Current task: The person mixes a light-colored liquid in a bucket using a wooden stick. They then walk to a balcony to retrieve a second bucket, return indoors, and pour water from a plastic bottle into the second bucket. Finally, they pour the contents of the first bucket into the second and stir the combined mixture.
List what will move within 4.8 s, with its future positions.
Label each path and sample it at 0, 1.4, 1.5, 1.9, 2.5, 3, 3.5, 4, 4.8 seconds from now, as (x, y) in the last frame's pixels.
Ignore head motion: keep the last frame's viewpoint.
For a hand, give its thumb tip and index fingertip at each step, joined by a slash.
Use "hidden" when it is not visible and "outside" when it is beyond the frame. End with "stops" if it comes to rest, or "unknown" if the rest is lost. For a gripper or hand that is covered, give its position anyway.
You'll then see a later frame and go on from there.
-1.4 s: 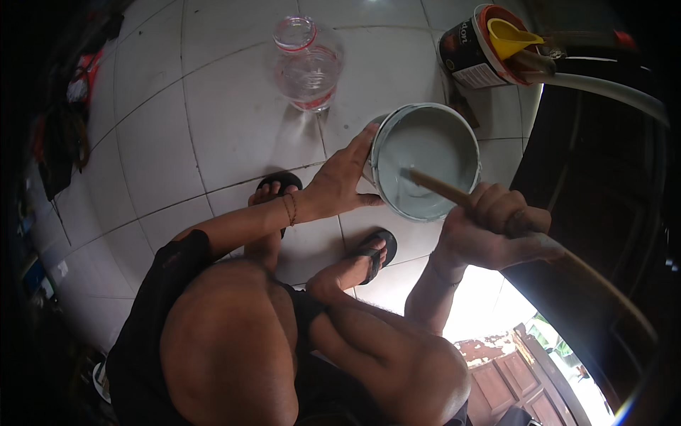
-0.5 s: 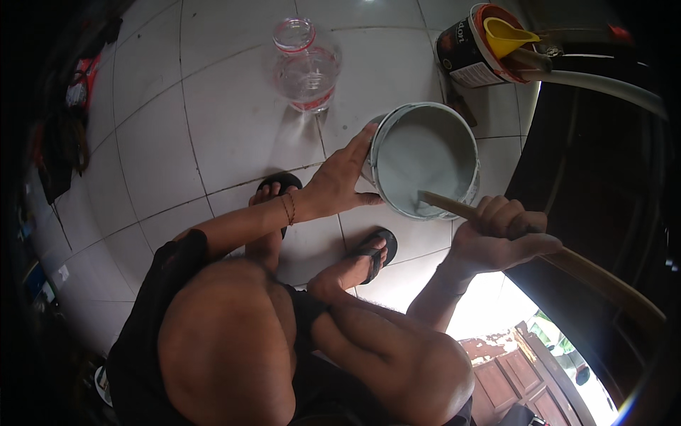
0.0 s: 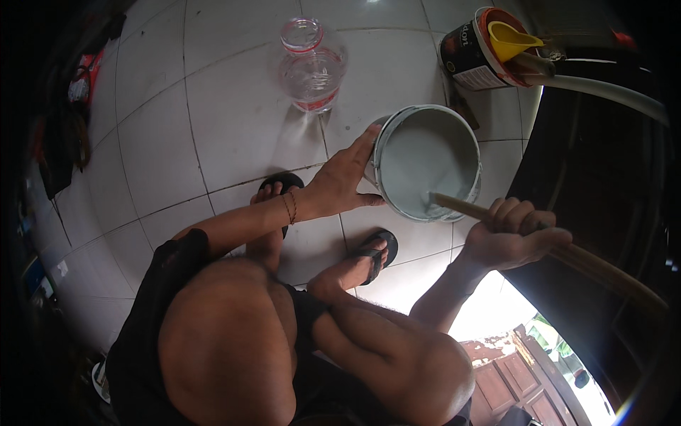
long wooden stirring stick: (543, 240) (542, 212) (544, 214) (519, 222) (532, 217) (524, 221) (533, 224) (533, 243) (538, 201)
right hand: (570, 244)/(526, 234) (562, 231)/(517, 204) (569, 226)/(528, 202) (556, 233)/(507, 211) (565, 231)/(520, 205) (566, 244)/(522, 224) (572, 243)/(530, 223) (567, 247)/(523, 235) (566, 217)/(518, 192)

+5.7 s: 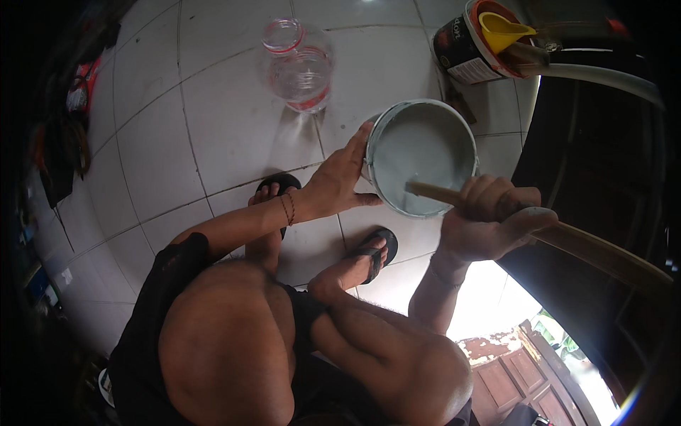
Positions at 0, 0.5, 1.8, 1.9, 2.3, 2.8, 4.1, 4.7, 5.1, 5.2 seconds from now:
long wooden stirring stick: (527, 224) (535, 210) (531, 207) (538, 215) (534, 211) (532, 207) (515, 233) (545, 257) (639, 314) (651, 251)
left hand: (379, 204)/(365, 121) (380, 205)/(363, 122) (382, 205)/(365, 121) (380, 204)/(364, 121) (381, 206)/(364, 123) (381, 205)/(365, 122) (379, 203)/(366, 120) (372, 200)/(367, 121) (342, 189)/(349, 127) (327, 186)/(341, 136)
right hand: (559, 228)/(508, 212) (566, 209)/(516, 203) (571, 220)/(522, 201) (577, 224)/(529, 205) (574, 226)/(528, 208) (575, 217)/(528, 201) (611, 300)/(572, 298) unknown

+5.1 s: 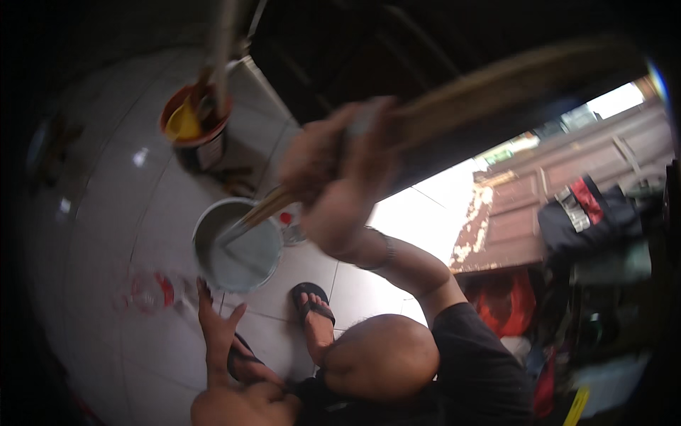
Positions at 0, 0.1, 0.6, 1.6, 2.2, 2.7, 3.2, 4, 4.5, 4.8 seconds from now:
long wooden stirring stick: (399, 128) (339, 93) (235, 173) (59, 80) (123, 193) (250, 228) (236, 224) (157, 257) (132, 268) (151, 248)
left hand: (241, 308)/(201, 277) (234, 315)/(206, 285) (233, 329)/(228, 313) (111, 134)/(108, 79) (97, 152)/(98, 118) (241, 135)/(233, 102) (187, 120)/(174, 70) unknown
right hand: (385, 121)/(317, 154) (296, 123)/(258, 160) (225, 104)/(222, 131) (152, 221)/(168, 204) (298, 172)/(282, 154) (446, 148)/(427, 117) (475, 142)/(458, 121) (518, 137)/(514, 136) (516, 148)/(520, 156) (525, 163)/(530, 175)

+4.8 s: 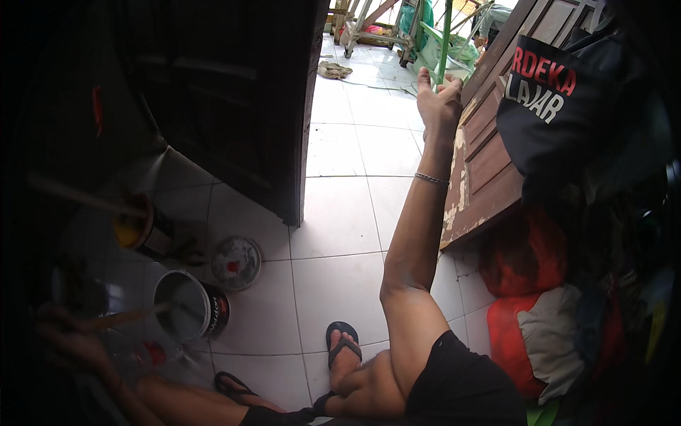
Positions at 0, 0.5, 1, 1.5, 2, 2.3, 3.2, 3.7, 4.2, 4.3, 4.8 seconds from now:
long wooden stirring stick: (104, 322) (110, 304) (116, 285) hidden hidden hidden hidden hidden hidden hidden hidden
left hand: (51, 305)/(44, 309) (69, 293)/(57, 294) (97, 271)/(88, 267) (132, 348)/(127, 336) (535, 150)/(532, 146) (406, 61)/(400, 69) outside outside outside outside outside
right hand: (420, 70)/(449, 79) (406, 72)/(431, 77) (398, 65)/(419, 61) unknown

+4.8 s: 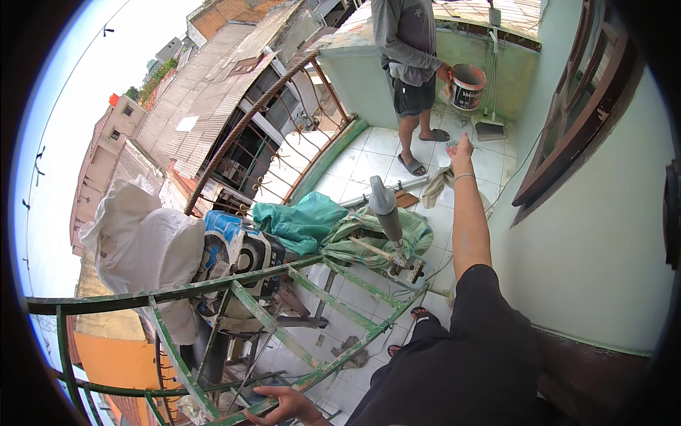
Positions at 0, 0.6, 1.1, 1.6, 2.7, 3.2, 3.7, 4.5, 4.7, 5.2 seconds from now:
left hand: (258, 387)/(240, 414) (256, 392)/(243, 412) (253, 394)/(242, 411) (252, 395)/(239, 411) (251, 396)/(243, 410) (253, 395)/(245, 409) (253, 395)/(245, 406) (256, 397)/(247, 403) stops
right hand: (464, 130)/(459, 139) (466, 132)/(461, 140) (471, 138)/(465, 146) (462, 143)/(457, 153) (436, 256)/(434, 263) (454, 211)/(451, 212) (444, 227)/(445, 226) (453, 215)/(452, 213) (457, 214)/(456, 212) (462, 213)/(462, 212)

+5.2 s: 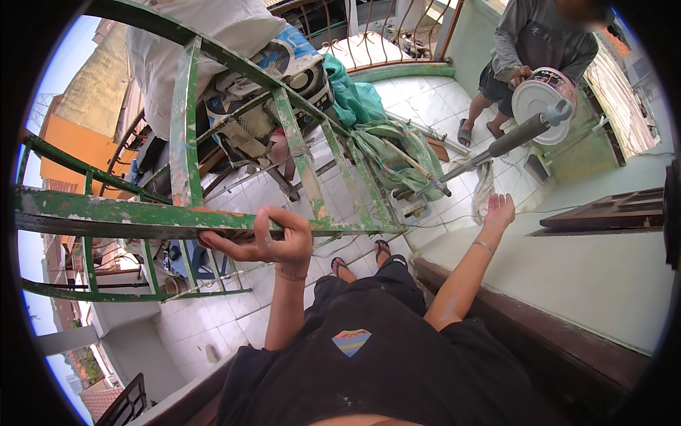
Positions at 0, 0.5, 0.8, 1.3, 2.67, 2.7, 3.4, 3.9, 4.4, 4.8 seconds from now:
black paint bucket with orange rim: (545, 104) (545, 104) (545, 104) (545, 104) (506, 161) (507, 161) (573, 163) (611, 217) (388, 376) outside
left hand: (260, 210)/(256, 208) (261, 210)/(257, 209) (259, 212)/(253, 209) (259, 211)/(255, 209) (251, 211)/(248, 207) (251, 210)/(248, 207) (261, 202)/(258, 202) (291, 193)/(298, 190) (308, 230)/(304, 234) (378, 419)/(383, 424)
right hand: (509, 195)/(504, 195) (511, 192)/(507, 192) (511, 196)/(505, 193) (514, 191)/(508, 190) (518, 162)/(525, 183) (518, 164)/(525, 186) (581, 177)/(585, 192) (614, 268)/(613, 265) (367, 390)/(388, 387) outside

